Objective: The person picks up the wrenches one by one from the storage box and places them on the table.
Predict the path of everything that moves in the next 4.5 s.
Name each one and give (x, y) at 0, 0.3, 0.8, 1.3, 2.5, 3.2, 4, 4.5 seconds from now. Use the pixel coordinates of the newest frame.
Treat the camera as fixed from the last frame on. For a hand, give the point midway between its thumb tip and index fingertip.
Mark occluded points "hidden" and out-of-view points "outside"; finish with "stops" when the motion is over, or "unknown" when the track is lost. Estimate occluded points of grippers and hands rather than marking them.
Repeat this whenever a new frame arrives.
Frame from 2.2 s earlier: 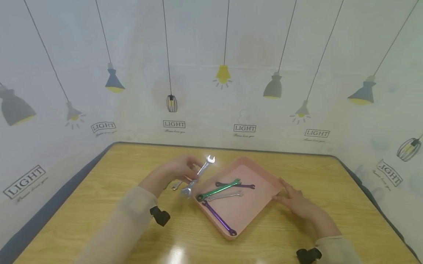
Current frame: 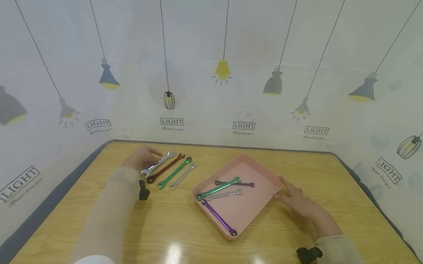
long purple wrench: (219, 218) (219, 218) (219, 218) (219, 218) (219, 218) (218, 217) (221, 215) (221, 194)
left hand: (164, 159) (164, 157) (166, 155) (173, 153) (215, 190) (216, 209) (217, 208) (220, 193)

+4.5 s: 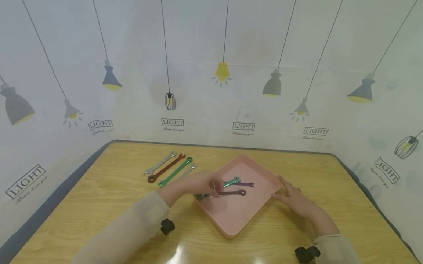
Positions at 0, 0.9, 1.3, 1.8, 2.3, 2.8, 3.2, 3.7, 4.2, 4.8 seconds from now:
long purple wrench: (221, 194) (193, 183) (178, 186) (162, 198) (153, 203) stops
left hand: (220, 192) (193, 185) (179, 187) (163, 196) (155, 201) (154, 202) (159, 194) (179, 185) (202, 182) (224, 187)

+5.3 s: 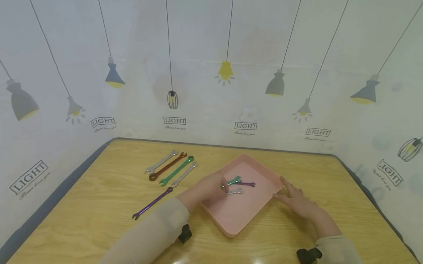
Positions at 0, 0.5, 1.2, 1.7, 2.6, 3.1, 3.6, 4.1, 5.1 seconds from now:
slim silver open-end wrench: (226, 194) (228, 196) (229, 195) (216, 187) (171, 186) (148, 193) (141, 197) stops
left hand: (227, 191) (226, 194) (228, 194) (217, 186) (175, 183) (153, 190) (145, 195) (146, 195) (167, 181)

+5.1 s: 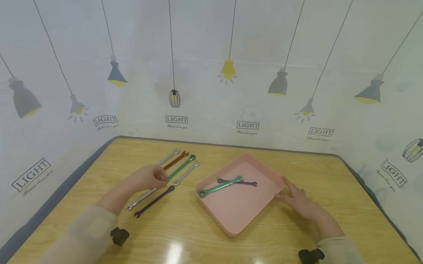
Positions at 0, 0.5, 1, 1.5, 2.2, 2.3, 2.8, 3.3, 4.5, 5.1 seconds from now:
green ratchet wrench: (221, 186) (221, 186) (221, 186) (222, 186) (223, 188) (223, 189) (225, 192) (227, 194) (225, 181) (200, 180)
left hand: (169, 180) (194, 175) (216, 178) (225, 182) (224, 184) (224, 185) (225, 187) (227, 193) (225, 179) (203, 178)

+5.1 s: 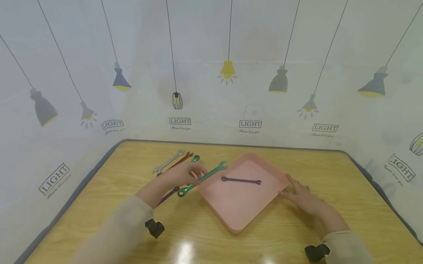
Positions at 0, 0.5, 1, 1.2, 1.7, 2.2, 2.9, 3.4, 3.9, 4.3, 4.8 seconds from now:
green ratchet wrench: (203, 179) (177, 183) (155, 189) (148, 191) (135, 196) stops
left hand: (206, 177) (181, 179) (161, 185) (154, 187) (142, 190) (140, 191) (142, 190) (151, 182) (177, 174) (195, 170) (215, 168)

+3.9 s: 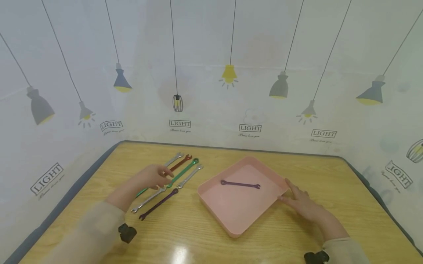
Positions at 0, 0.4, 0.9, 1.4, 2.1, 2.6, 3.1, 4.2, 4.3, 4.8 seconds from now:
left hand: (175, 177) (194, 173) (215, 171) (230, 172) (245, 164) (253, 169) (249, 178) (246, 184) stops

